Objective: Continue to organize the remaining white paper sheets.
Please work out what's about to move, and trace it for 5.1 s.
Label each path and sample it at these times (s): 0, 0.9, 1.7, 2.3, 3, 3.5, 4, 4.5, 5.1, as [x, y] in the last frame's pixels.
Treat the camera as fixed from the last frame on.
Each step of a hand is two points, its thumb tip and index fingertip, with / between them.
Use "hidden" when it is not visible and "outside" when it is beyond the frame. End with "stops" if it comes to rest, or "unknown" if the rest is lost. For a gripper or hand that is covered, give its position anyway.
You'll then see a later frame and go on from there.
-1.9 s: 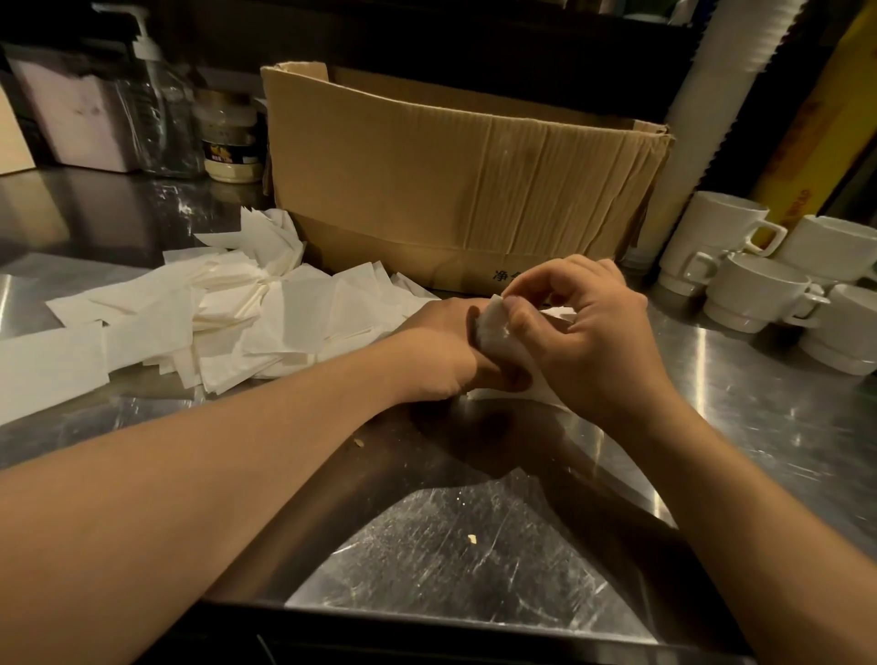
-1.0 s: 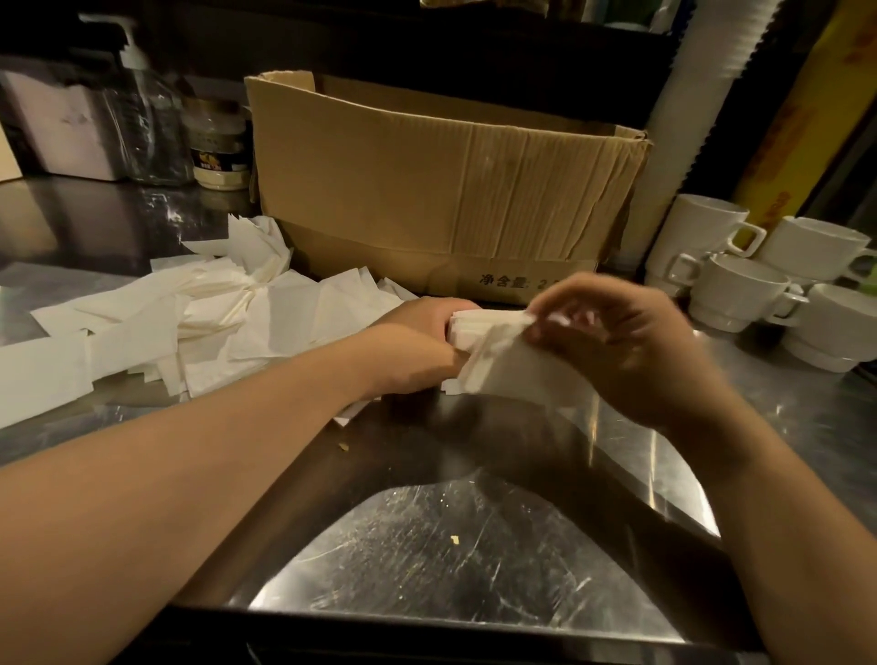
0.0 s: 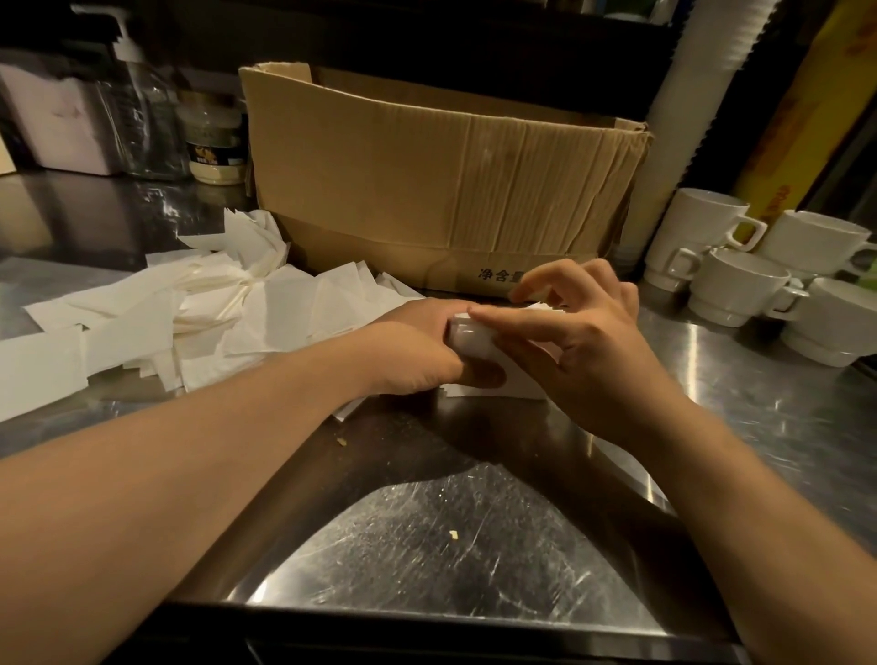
thick stack of white paper sheets: [496, 354] [505, 351] [508, 351] [510, 346] [500, 316] [491, 326] [488, 340] [489, 352] [509, 339]
left hand: [502, 376]/[509, 337] [505, 373]/[498, 339] [504, 375]/[496, 337] [502, 363]/[493, 328] [531, 331]/[540, 309] [511, 342]/[518, 327] [519, 365]/[530, 345] [507, 387]/[528, 367] [513, 365]/[491, 326]
right hand: [501, 337]/[477, 308] [515, 375]/[512, 316] [519, 371]/[518, 325] [527, 363]/[527, 329] [496, 354]/[464, 340] [534, 299]/[561, 248] [522, 314]/[526, 276] [513, 339]/[502, 290] [535, 350]/[529, 321]

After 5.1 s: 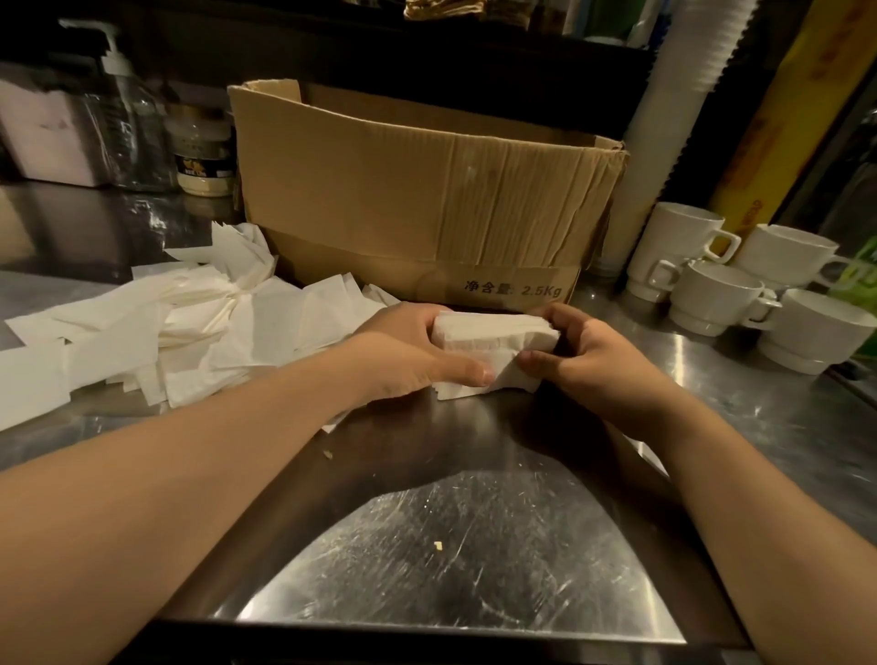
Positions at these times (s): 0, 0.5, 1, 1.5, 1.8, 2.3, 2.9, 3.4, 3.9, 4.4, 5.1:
left hand: [497, 376]/[476, 338] [492, 382]/[480, 331] [490, 373]/[478, 345] [501, 373]/[479, 349] [504, 358]/[481, 351] [493, 377]/[482, 348] [489, 363]/[477, 342] [495, 373]/[478, 340] [486, 366]/[475, 351] [488, 364]/[477, 331] [497, 369]/[482, 342]
right hand: [519, 361]/[513, 332] [557, 282]/[531, 282] [500, 378]/[499, 324] [511, 385]/[510, 344] [510, 373]/[515, 331] [499, 383]/[521, 292] [512, 383]/[507, 341] [513, 377]/[507, 337] [519, 360]/[522, 326] [521, 354]/[529, 325] [520, 378]/[522, 338]

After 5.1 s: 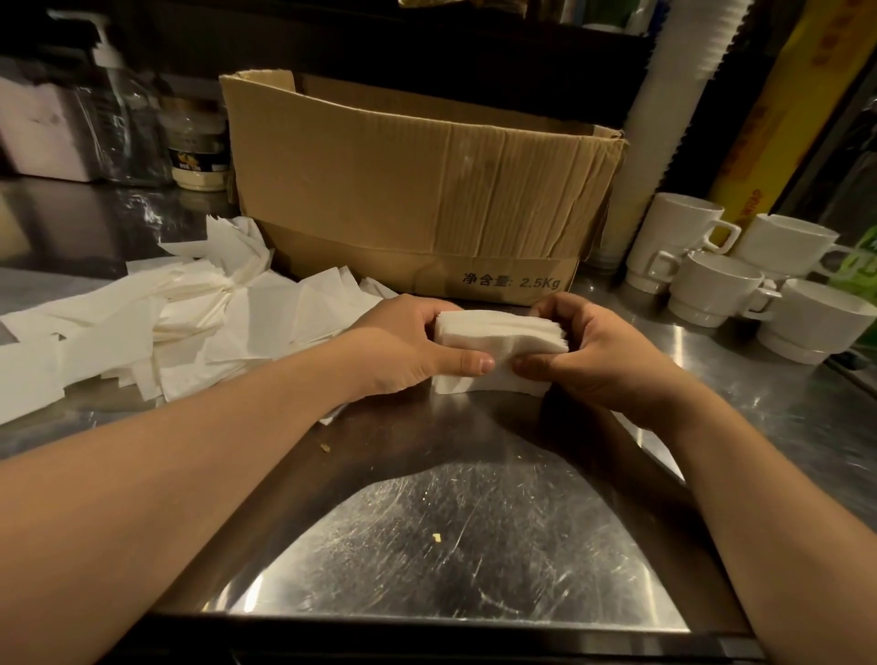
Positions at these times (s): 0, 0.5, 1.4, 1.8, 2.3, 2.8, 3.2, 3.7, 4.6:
folded white paper sheet: hidden hidden hidden hidden hidden hidden [516, 316] [561, 269] [509, 362]
left hand: [495, 361]/[480, 334] [492, 363]/[477, 343] [486, 357]/[478, 334] [479, 352]/[472, 325] [476, 361]/[474, 327] [479, 361]/[479, 323] [479, 354]/[478, 322] [480, 351]/[477, 318] [480, 360]/[475, 319]
right hand: [518, 369]/[521, 330] [504, 373]/[504, 332] [524, 349]/[504, 280] [550, 317]/[549, 310] [539, 328]/[535, 321] [536, 323]/[535, 321] [545, 304]/[545, 289] [584, 273]/[578, 279] [525, 336]/[532, 334]

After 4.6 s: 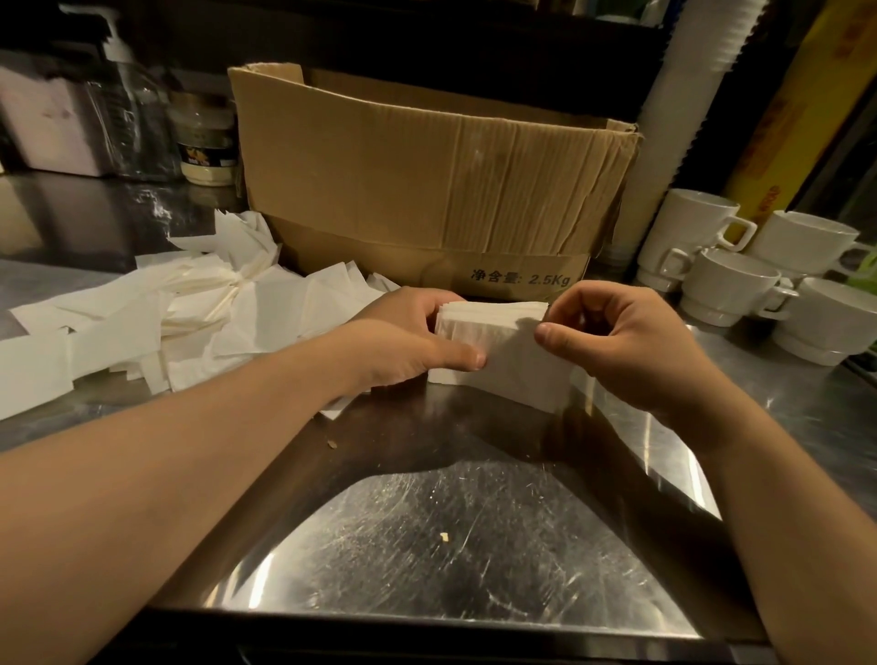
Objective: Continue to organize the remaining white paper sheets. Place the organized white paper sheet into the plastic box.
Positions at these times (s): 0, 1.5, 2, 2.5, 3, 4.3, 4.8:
thick stack of white paper sheets: [500, 351] [498, 345] [501, 354] [504, 352] [492, 302] outside outside
left hand: [488, 357]/[483, 315] [506, 373]/[488, 325] [497, 379]/[489, 336] [497, 360]/[482, 332] [478, 318]/[469, 290] outside outside
right hand: [534, 333]/[541, 331] [499, 389]/[537, 270] [500, 369]/[518, 327] [512, 375]/[514, 331] [510, 287]/[513, 273] outside outside

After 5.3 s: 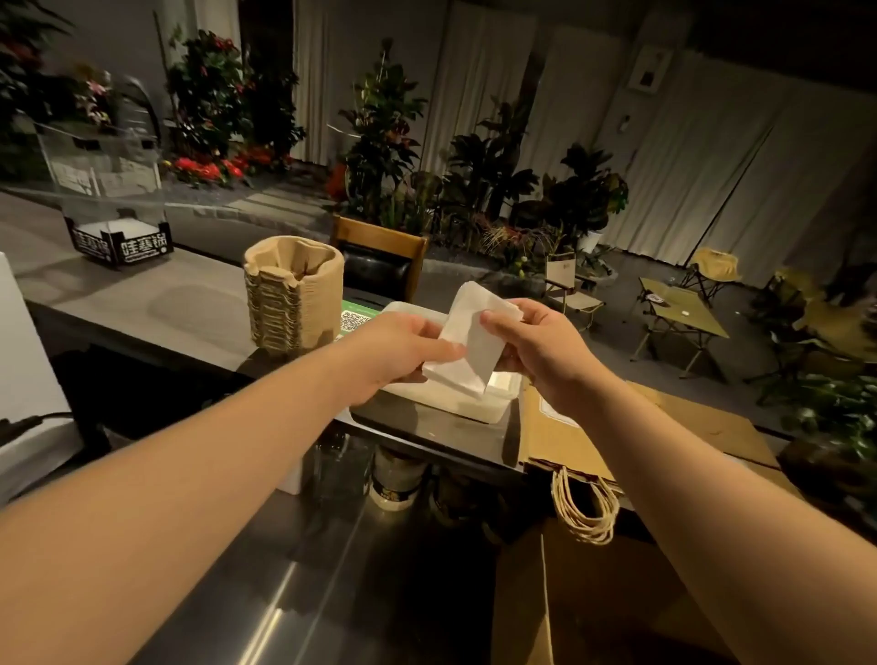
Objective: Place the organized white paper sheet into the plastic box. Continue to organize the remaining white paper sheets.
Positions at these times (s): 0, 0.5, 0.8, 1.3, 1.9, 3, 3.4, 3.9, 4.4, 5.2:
thick stack of white paper sheets: [471, 339] [449, 318] [443, 339] [443, 359] [450, 358] hidden hidden hidden hidden hidden
left hand: [463, 348]/[461, 342] [444, 325]/[438, 323] [435, 344]/[420, 341] [438, 361]/[417, 353] [453, 332]/[437, 340] outside outside outside outside outside
right hand: [479, 316]/[483, 313] [464, 292]/[462, 298] [455, 315]/[453, 323] [449, 336]/[458, 335] [465, 315]/[468, 345] outside outside outside outside outside

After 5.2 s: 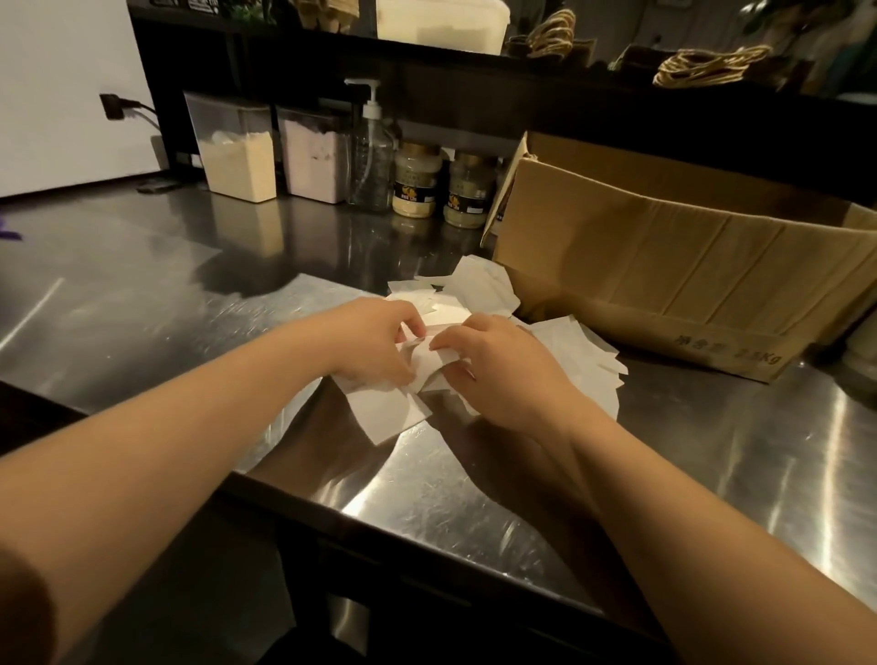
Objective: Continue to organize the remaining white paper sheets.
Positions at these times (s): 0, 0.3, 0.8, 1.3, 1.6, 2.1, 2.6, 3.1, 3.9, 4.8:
thin bunch of white paper sheets: [391, 398] [421, 379] [545, 246] [539, 282] [521, 274] [511, 292] [520, 325] [527, 322] stops
folded white paper sheet: hidden hidden hidden [554, 399] [554, 399] [558, 380] [562, 321] [551, 324] [584, 326] [529, 319]
left hand: [415, 382]/[430, 331] [441, 353]/[446, 326] [554, 273]/[543, 256] [556, 284]/[538, 274] [536, 267]/[528, 265] [533, 270]/[547, 268] [544, 244]/[585, 293] [551, 268]/[581, 300] [547, 255]/[575, 299] [555, 263]/[579, 302]
right hand: [442, 363]/[423, 335] [464, 328]/[445, 315] [599, 229]/[582, 233] [534, 349]/[563, 335] [521, 386]/[521, 339] [557, 337]/[554, 337] [584, 290]/[580, 297] [538, 335]/[548, 300] [606, 297]/[598, 302] [598, 305]/[587, 295]

